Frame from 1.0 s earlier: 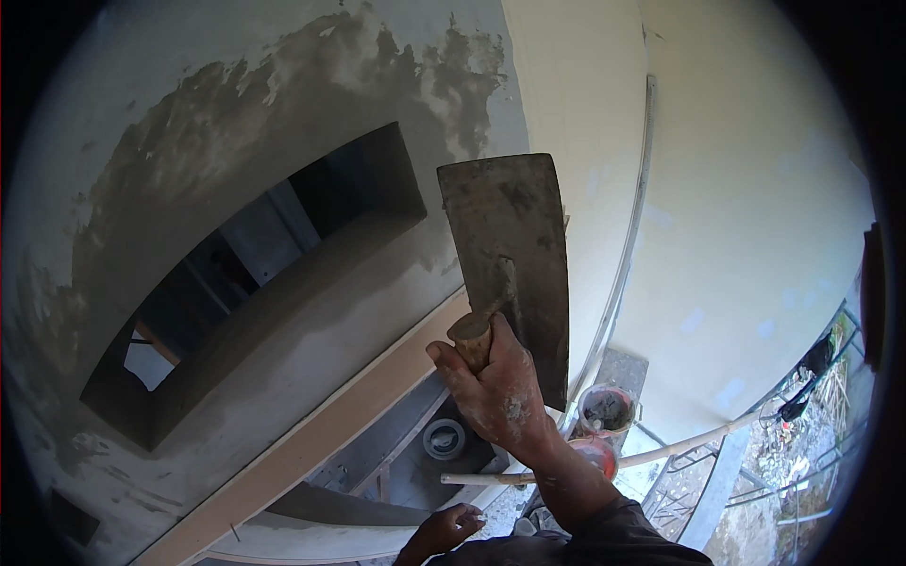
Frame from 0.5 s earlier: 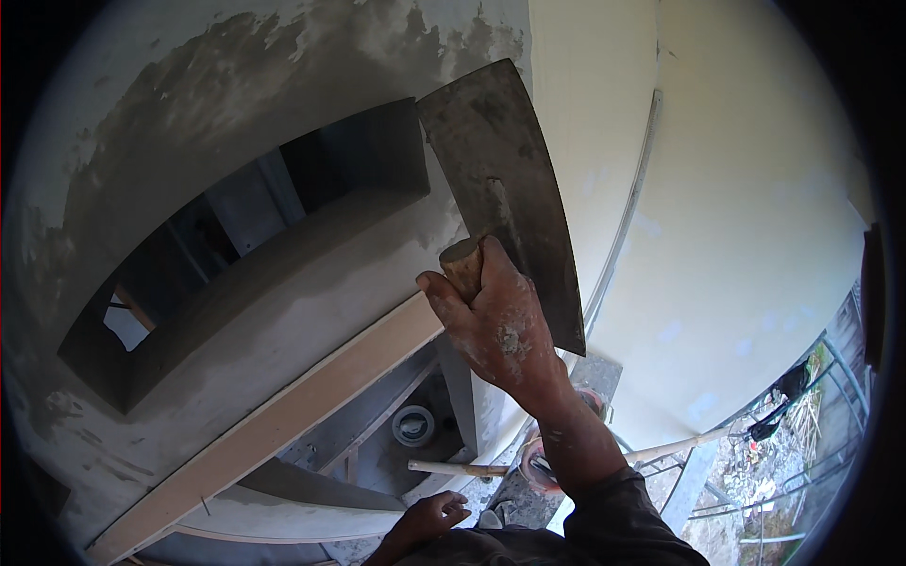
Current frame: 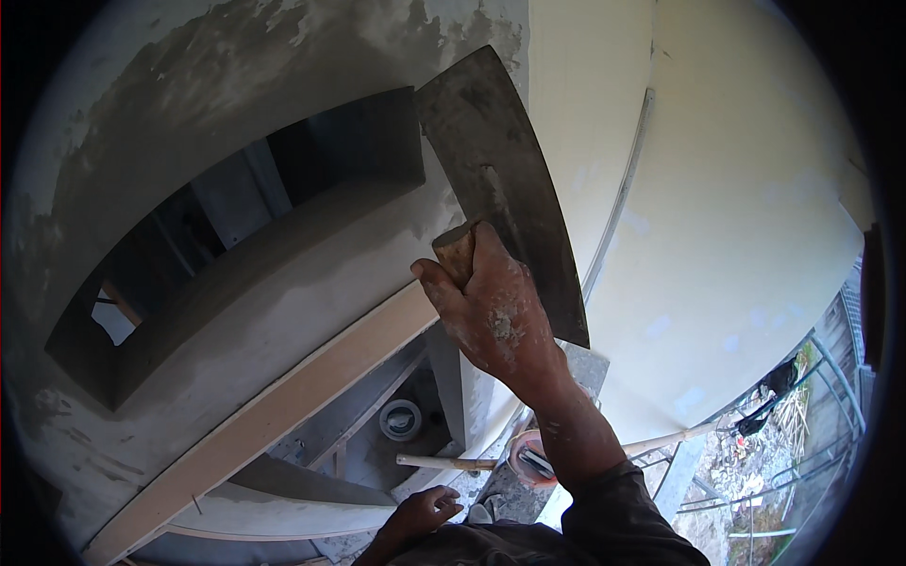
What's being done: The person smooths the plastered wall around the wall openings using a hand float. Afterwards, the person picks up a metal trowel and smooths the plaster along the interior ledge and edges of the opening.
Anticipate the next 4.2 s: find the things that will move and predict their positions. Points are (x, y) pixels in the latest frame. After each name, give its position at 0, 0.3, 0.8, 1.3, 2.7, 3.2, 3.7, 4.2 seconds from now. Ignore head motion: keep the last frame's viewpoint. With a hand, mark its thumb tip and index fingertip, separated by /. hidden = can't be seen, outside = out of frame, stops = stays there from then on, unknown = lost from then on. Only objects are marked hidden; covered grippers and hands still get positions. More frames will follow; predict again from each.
metal trowel with wooden handle: (500, 198) (499, 216) (504, 211) (511, 226) (518, 238) (494, 288) (476, 315) (492, 285)
right hand: (426, 267)/(463, 271) (434, 291)/(469, 288) (447, 288)/(475, 277) (457, 305)/(482, 294) (461, 310)/(484, 296) (529, 351)/(560, 314) (456, 249)/(509, 276) (470, 194)/(509, 236)

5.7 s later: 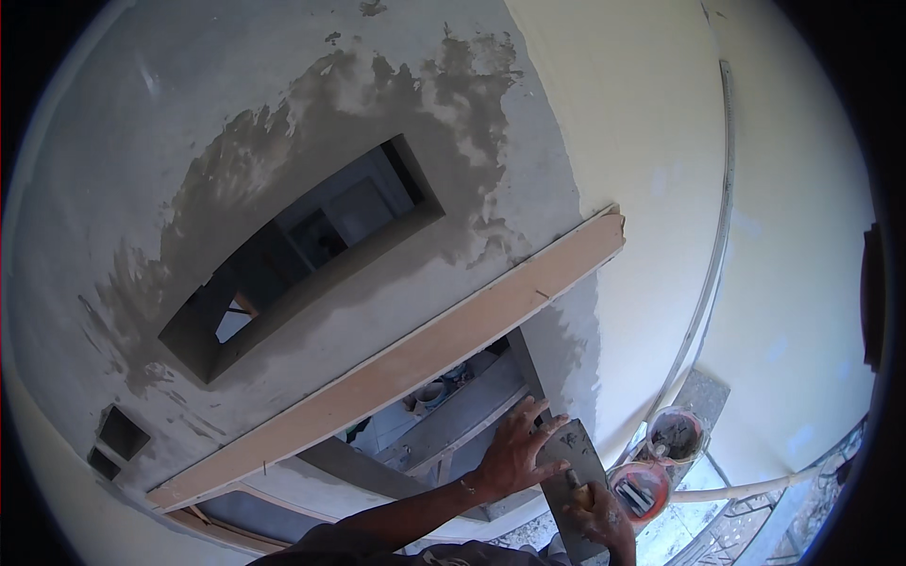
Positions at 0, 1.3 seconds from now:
metal trowel with wooden handle: (578, 485) (490, 243)
left hand: (561, 461)/(559, 418) (420, 384)/(421, 346)
right hand: (574, 506)/(588, 498) (432, 333)/(468, 284)

